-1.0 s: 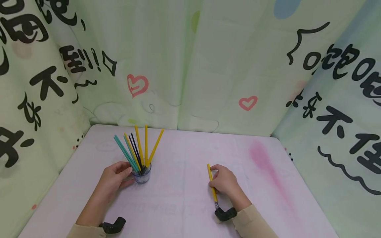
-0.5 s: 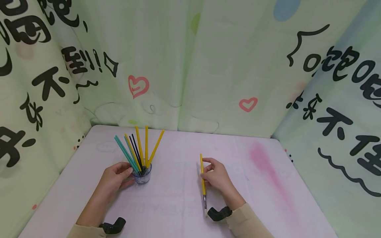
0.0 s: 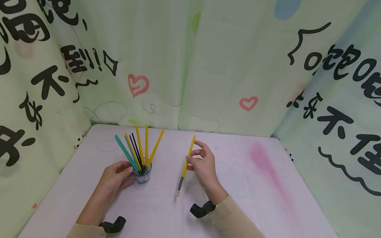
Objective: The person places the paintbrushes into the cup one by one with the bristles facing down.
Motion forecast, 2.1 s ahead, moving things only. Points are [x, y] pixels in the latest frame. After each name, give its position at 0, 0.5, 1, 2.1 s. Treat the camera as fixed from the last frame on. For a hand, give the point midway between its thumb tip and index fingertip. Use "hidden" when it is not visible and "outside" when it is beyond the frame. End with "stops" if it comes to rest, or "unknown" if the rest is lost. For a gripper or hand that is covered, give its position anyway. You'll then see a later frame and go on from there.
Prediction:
yellow paintbrush: [186, 167] [174, 153] [163, 151] [156, 155]
right hand: [195, 147] [188, 139] [179, 137] [167, 148]

